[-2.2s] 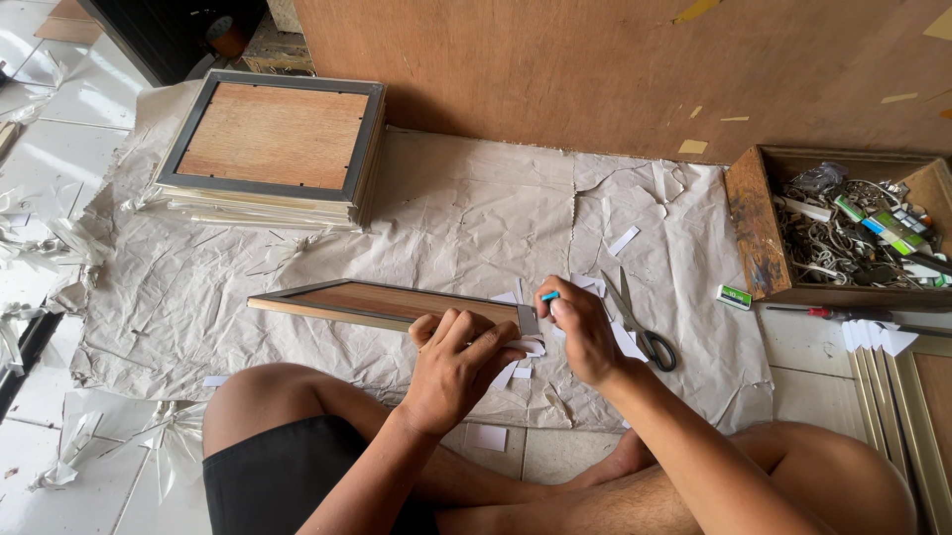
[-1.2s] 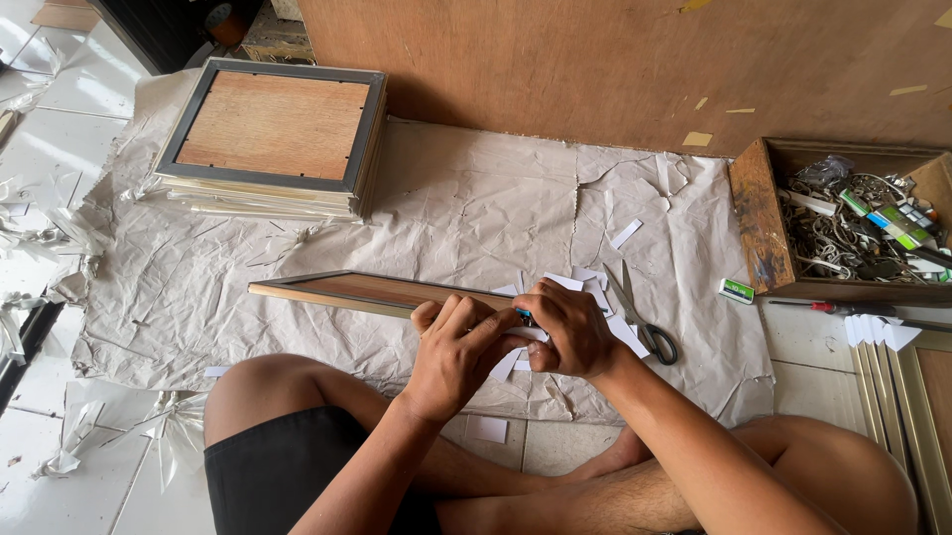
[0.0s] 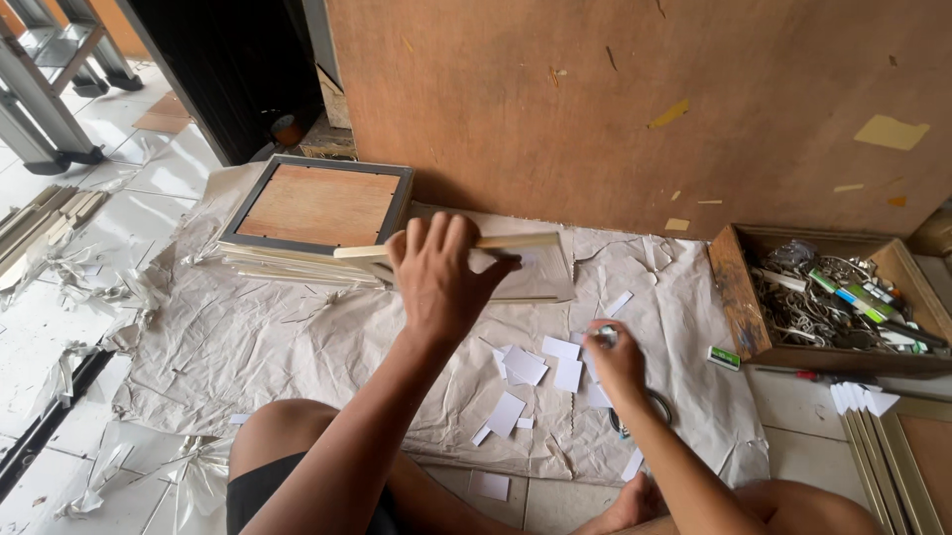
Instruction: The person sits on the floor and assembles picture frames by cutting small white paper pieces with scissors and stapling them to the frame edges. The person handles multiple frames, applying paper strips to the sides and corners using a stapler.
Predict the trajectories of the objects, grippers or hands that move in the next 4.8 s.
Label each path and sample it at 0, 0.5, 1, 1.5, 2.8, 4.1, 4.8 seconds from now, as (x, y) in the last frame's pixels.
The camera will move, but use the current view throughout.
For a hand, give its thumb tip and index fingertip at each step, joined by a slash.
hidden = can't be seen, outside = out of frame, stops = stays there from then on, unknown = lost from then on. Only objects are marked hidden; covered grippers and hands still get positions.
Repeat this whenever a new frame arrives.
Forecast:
gold picture frame with wooden backing: (483, 267) (494, 286) (500, 280) (498, 276) (481, 286) (462, 367) (458, 348)
small blue and metal stapler: (607, 336) (537, 380) (632, 301) (633, 262) (614, 289) (570, 397) (569, 379)
white paper piece: (524, 366) (524, 366) (604, 304) (593, 240) (585, 262) (568, 417) (570, 358)
left hand: (513, 268)/(470, 248) (536, 290)/(516, 264) (557, 271)/(547, 237) (568, 276)/(575, 234) (585, 273)/(591, 241) (542, 422)/(550, 417) (539, 398)/(548, 391)
right hand: (583, 336)/(591, 327) (541, 383)/(531, 374) (607, 294)/(601, 291) (600, 249)/(619, 233) (579, 279)/(589, 267) (567, 434)/(562, 377) (558, 414)/(555, 366)

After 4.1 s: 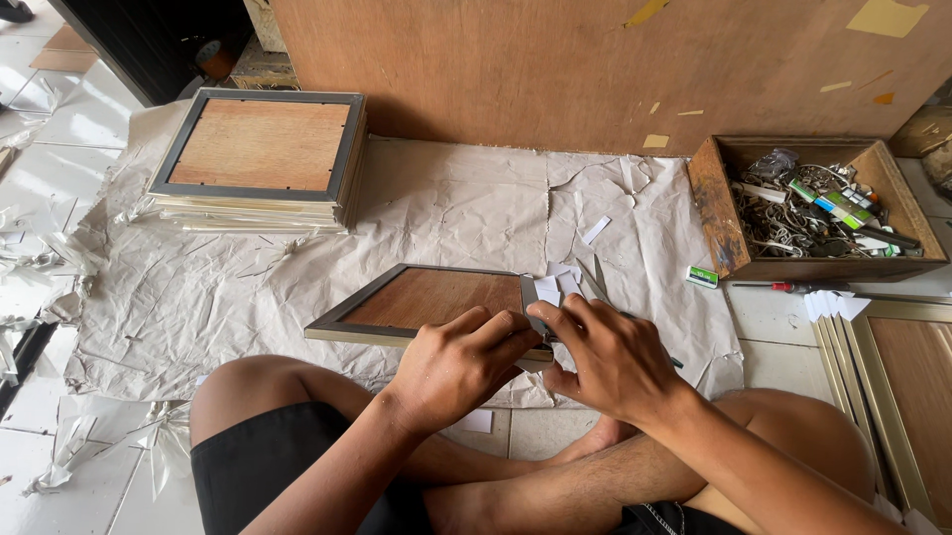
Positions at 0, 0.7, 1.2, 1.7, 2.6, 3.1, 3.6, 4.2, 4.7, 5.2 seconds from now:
gold picture frame with wooden backing: (424, 303) (417, 283) (407, 214) (436, 207) (406, 201) (407, 238) (409, 246) (402, 243) (465, 247) (396, 223)
small blue and metal stapler: (544, 325) (543, 307) (590, 209) (590, 181) (569, 217) (545, 241) (529, 270) (531, 266) (619, 231) (545, 292)
white paper piece: (541, 346) (539, 286) (538, 241) (546, 195) (541, 221) (529, 271) (525, 290) (527, 278) (568, 236) (554, 246)
left hand: (513, 355)/(522, 348) (510, 329)/(519, 321) (526, 241)/(509, 232) (550, 206)/(532, 184) (527, 221)/(529, 214) (524, 275)/(514, 250) (523, 294)/(514, 267) (525, 283)/(518, 257) (443, 237)/(368, 222) (453, 223)/(431, 208)
right hand: (542, 364)/(534, 305) (532, 344)/(527, 294) (549, 219)/(551, 221) (563, 196)/(559, 178) (535, 230)/(537, 215) (550, 267)/(534, 249) (524, 298)/(515, 261) (528, 290)/(519, 265) (579, 237)/(588, 232) (544, 317)/(545, 295)

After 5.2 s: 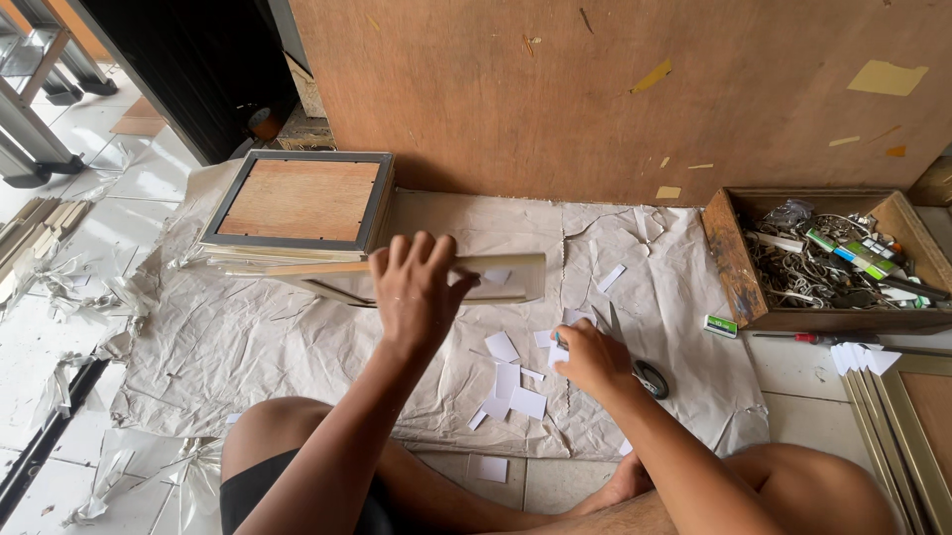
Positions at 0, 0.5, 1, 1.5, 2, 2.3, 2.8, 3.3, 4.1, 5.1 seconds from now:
gold picture frame with wooden backing: (416, 278) (436, 287) (439, 277) (438, 272) (436, 275) (430, 286) (432, 322) (429, 337) (432, 349) (419, 347)
small blue and metal stapler: (561, 340) (633, 291) (590, 277) (573, 287) (568, 276) (583, 274) (628, 325) (588, 375) (569, 364) (548, 379)
white paper piece: (564, 300) (552, 308) (541, 315) (540, 313) (539, 315) (541, 319) hidden hidden hidden hidden
white paper piece: (558, 357) (603, 269) (555, 252) (550, 236) (548, 239) (551, 264) hidden hidden hidden hidden
left hand: (469, 277)/(448, 265) (506, 276)/(489, 259) (546, 267)/(537, 241) (544, 248)/(535, 233) (546, 251)/(534, 237) (553, 275)/(555, 260) (555, 332)/(554, 320) (547, 354)/(554, 335) (534, 388)/(544, 369) (519, 393)/(524, 378)
right hand: (560, 366)/(561, 344) (620, 274)/(617, 276) (565, 270)/(566, 269) (558, 277)/(568, 249) (547, 272)/(564, 243) (550, 284)/(559, 268) (603, 292)/(597, 288) (568, 361)/(566, 347) (562, 394)/(562, 360) (533, 398)/(533, 359)

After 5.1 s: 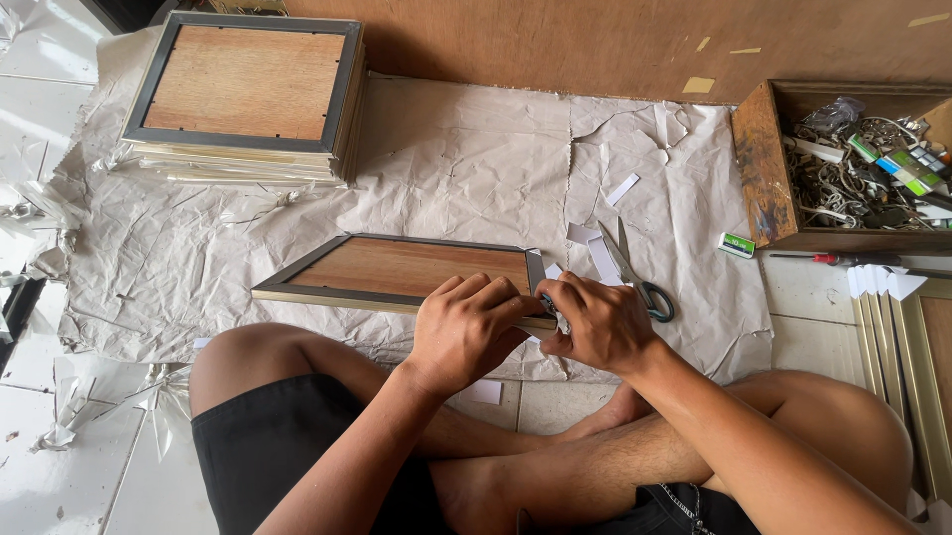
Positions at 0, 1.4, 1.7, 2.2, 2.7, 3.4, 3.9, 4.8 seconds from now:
gold picture frame with wooden backing: (402, 273) (401, 200) (405, 191) (445, 210) (440, 225) (390, 258) (394, 269) (391, 260)
small blue and metal stapler: (555, 311) (600, 191) (590, 173) (598, 182) (576, 231) (569, 281) (530, 308) (527, 312)
white paper piece: hidden (548, 211) (553, 195) (554, 208) (555, 212) (529, 306) (526, 329) (523, 324)
left hand: (522, 327)/(529, 311) (545, 205)/(532, 198) (549, 195)/(538, 185) (542, 203)/(542, 184) (548, 218)/(542, 186) (529, 311)/(526, 287) (521, 333)/(517, 312) (518, 324)/(511, 313)
right hand: (537, 331)/(539, 287) (566, 204)/(566, 207) (563, 197)/(572, 192) (560, 184)/(578, 202) (553, 221)/(553, 197) (569, 292)/(562, 300) (526, 340)/(510, 291) (519, 337)/(514, 307)

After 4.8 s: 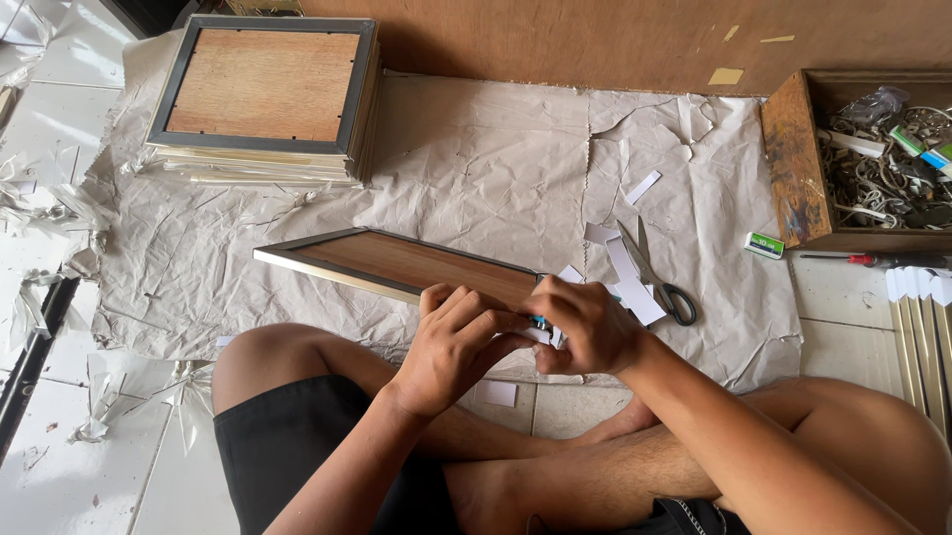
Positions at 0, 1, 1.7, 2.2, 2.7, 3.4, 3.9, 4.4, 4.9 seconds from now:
gold picture frame with wooden backing: (402, 270) (484, 160) (489, 190) (491, 199) (506, 182) (521, 158) (528, 149) (516, 157) (483, 186)
small blue and metal stapler: (540, 322) (679, 226) (531, 291) (551, 278) (605, 252) (723, 157) (659, 190) (669, 172) (671, 252)
white paper piece: hidden (279, 146) (369, 154) (368, 163) (377, 123) (392, 89) (402, 59) (391, 83) (376, 160)
white paper piece: hidden hidden hidden hidden (563, 260) (648, 123) (657, 92) (636, 113) (636, 193)
left hand: (530, 337)/(523, 325) (532, 152)/(488, 116) (574, 183)/(572, 174) (577, 197)/(570, 185) (580, 189)/(581, 138) (633, 153)/(636, 106) (634, 110)/(627, 81) (629, 132)/(624, 96) (634, 211)/(635, 187)
right hand: (531, 349)/(527, 317) (644, 220)/(662, 211) (516, 309)/(520, 287) (546, 284)/(545, 273) (583, 266)/(575, 252) (660, 145)/(702, 110) (638, 179)/(677, 118) (632, 159)/(659, 119) (664, 199)/(652, 179)

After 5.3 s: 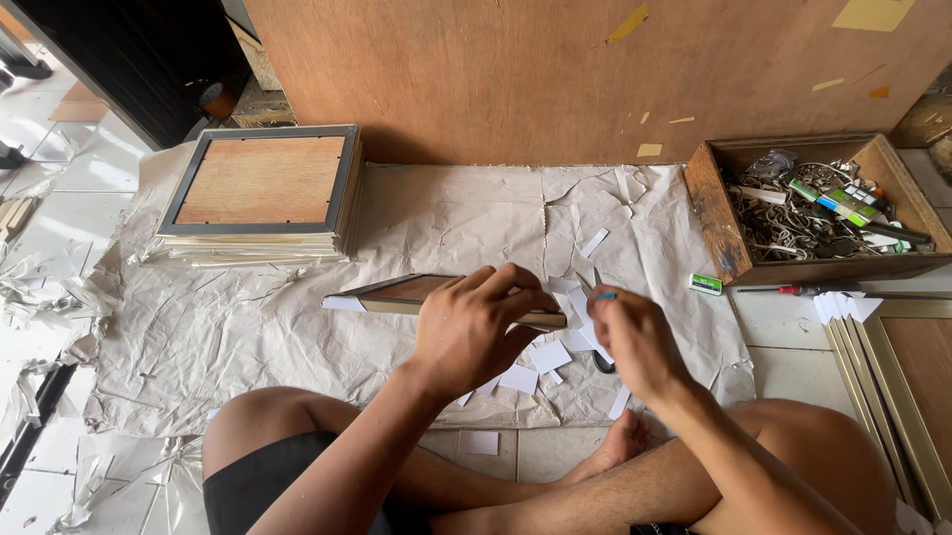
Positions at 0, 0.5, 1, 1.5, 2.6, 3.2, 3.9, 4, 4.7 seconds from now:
gold picture frame with wooden backing: (424, 296) (436, 307) (434, 306) (433, 254) (462, 230) (441, 229) (404, 271) stops
small blue and metal stapler: (604, 302) (560, 331) (554, 335) (586, 266) (580, 224) (584, 214) (529, 289) (527, 292) (524, 304)
white paper piece: (342, 303) (340, 332) (340, 330) (330, 226) (355, 171) (353, 177) (324, 256) stops
white paper piece: hidden hidden hidden (529, 286) (546, 205) (547, 213) (521, 311) stops
left hand: (540, 329)/(544, 307) (525, 354)/(535, 341) (524, 358)/(536, 342) (528, 284)/(528, 257) (540, 214)/(547, 191) (534, 214)/(536, 201) (510, 315)/(515, 289) stops
right hand: (597, 303)/(599, 335) (554, 361)/(546, 309) (554, 356)/(548, 324) (560, 277)/(552, 268) (550, 219)/(566, 179) (544, 225)/(552, 212) (521, 325)/(504, 277) (522, 326)/(505, 281) (518, 324)/(512, 299)

